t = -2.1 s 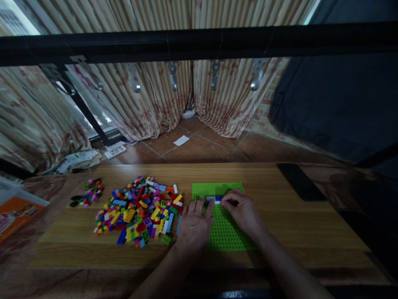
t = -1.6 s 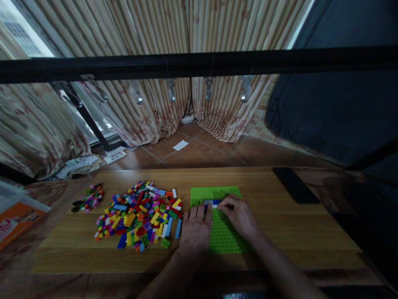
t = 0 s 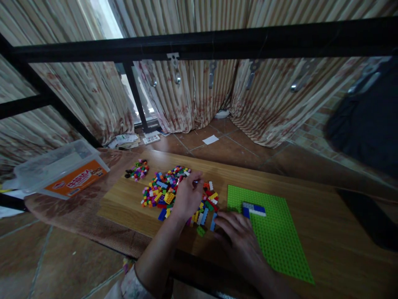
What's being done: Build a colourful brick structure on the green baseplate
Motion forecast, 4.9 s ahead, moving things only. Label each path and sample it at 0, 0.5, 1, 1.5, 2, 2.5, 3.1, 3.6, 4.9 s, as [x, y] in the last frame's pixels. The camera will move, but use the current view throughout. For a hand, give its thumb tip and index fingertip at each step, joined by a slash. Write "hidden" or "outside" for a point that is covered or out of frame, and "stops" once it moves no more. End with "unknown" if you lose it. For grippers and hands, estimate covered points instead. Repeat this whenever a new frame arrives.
long light blue brick: [213, 221] [213, 221] [213, 221] [213, 221] [213, 224] [251, 220] [239, 233] [212, 228] [213, 220]
left hand: [201, 180]/[204, 175] [205, 204]/[217, 201] [205, 204]/[216, 204] [204, 199]/[215, 196] [206, 204]/[215, 203] [209, 203]/[215, 205] [211, 193]/[216, 193] [196, 184]/[202, 181] [186, 186]/[193, 188]
right hand: [218, 232]/[213, 222] [223, 228]/[218, 223] [230, 228]/[223, 225] [236, 226]/[229, 222] [216, 233]/[209, 218] [250, 228]/[248, 212] [240, 241]/[233, 224] [210, 238]/[211, 220] [209, 236]/[202, 230]

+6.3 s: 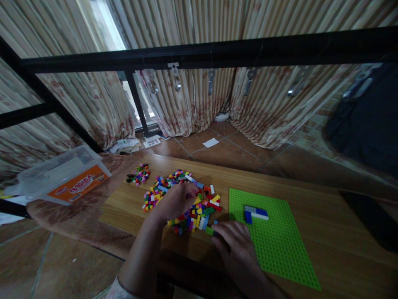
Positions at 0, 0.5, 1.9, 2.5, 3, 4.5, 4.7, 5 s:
yellow brick: [197, 200] [215, 206] [250, 232] [249, 227] [252, 227] stops
left hand: [195, 200]/[198, 202] [216, 205]/[218, 201] [246, 231]/[247, 218] [243, 226]/[247, 216] [243, 226]/[248, 217] [242, 239]/[251, 225] [244, 238]/[250, 224] [245, 238]/[251, 226]
right hand: [216, 236]/[211, 229] [225, 228]/[226, 212] [253, 241]/[250, 229] [252, 236]/[253, 222] [259, 233]/[256, 220] [262, 229]/[255, 213] stops

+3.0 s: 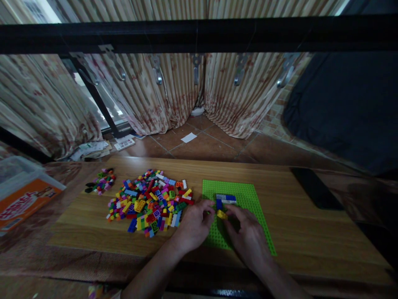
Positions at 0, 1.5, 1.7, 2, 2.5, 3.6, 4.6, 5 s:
left hand: [212, 215]/[217, 206] [213, 228]/[221, 213] [216, 226]/[221, 212] [217, 226]/[222, 214] [216, 225]/[222, 213] [220, 226]/[224, 211] [185, 192]/[189, 182] [172, 186]/[175, 178]
right hand: [227, 219]/[224, 207] [229, 215]/[223, 201] [229, 214]/[223, 201] [229, 214]/[222, 203] [228, 214]/[220, 204] [246, 202]/[240, 195] [218, 216]/[213, 210] [190, 238]/[183, 217]

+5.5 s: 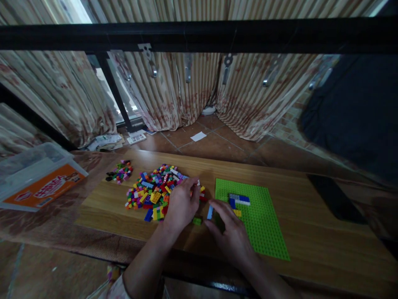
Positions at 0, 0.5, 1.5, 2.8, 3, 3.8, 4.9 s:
long light blue brick: [210, 212] [240, 199] [253, 197] [245, 198] [242, 202] stops
left hand: [198, 187]/[201, 181] [213, 199]/[218, 195] [233, 222]/[240, 214] [234, 224]/[240, 214] [234, 224]/[240, 213] [234, 224]/[240, 213] [189, 186]/[196, 183]
right hand: [211, 221]/[208, 202] [240, 206]/[238, 192] [258, 202]/[252, 197] [246, 205]/[241, 206] [248, 203]/[244, 205] [248, 201]/[248, 204] [258, 199]/[254, 202]

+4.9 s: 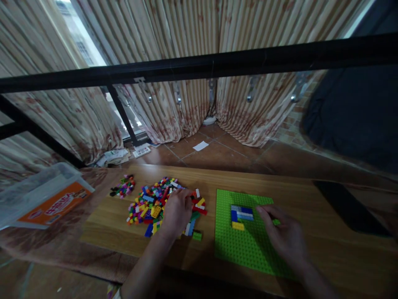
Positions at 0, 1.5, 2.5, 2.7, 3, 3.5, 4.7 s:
dark green brick: [195, 216] [232, 220] [243, 219] stops
left hand: [189, 198]/[195, 196] [228, 225]/[236, 216] [228, 220]/[239, 217] [229, 221]/[239, 217] [230, 223]/[240, 218] [229, 223]/[239, 217] [228, 230]/[239, 219]
right hand: [259, 211]/[257, 214] [240, 227]/[235, 219] [247, 223]/[242, 218] [247, 223]/[241, 219] [248, 225]/[240, 216] [247, 222]/[241, 218] [247, 225]/[244, 229]

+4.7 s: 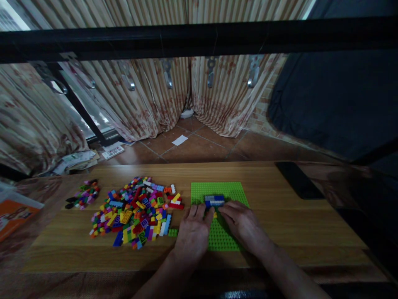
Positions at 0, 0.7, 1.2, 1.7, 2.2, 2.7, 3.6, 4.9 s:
grey-blue brick: [159, 188] [159, 188] [159, 188] [159, 188] [159, 188] [159, 188] [159, 188] [152, 197]
left hand: [203, 222]/[214, 209] [205, 224]/[212, 208] [160, 192]/[164, 181] [144, 187]/[144, 178] [122, 186]/[121, 177] [88, 187]/[90, 181] [57, 196]/[64, 189] [41, 201]/[47, 194]
right hand: [220, 213]/[217, 218] [227, 205]/[221, 204] [217, 213]/[211, 210] [181, 242]/[172, 235] [179, 241]/[169, 238] [176, 236]/[169, 232] [161, 189]/[161, 187] [153, 198]/[152, 196]

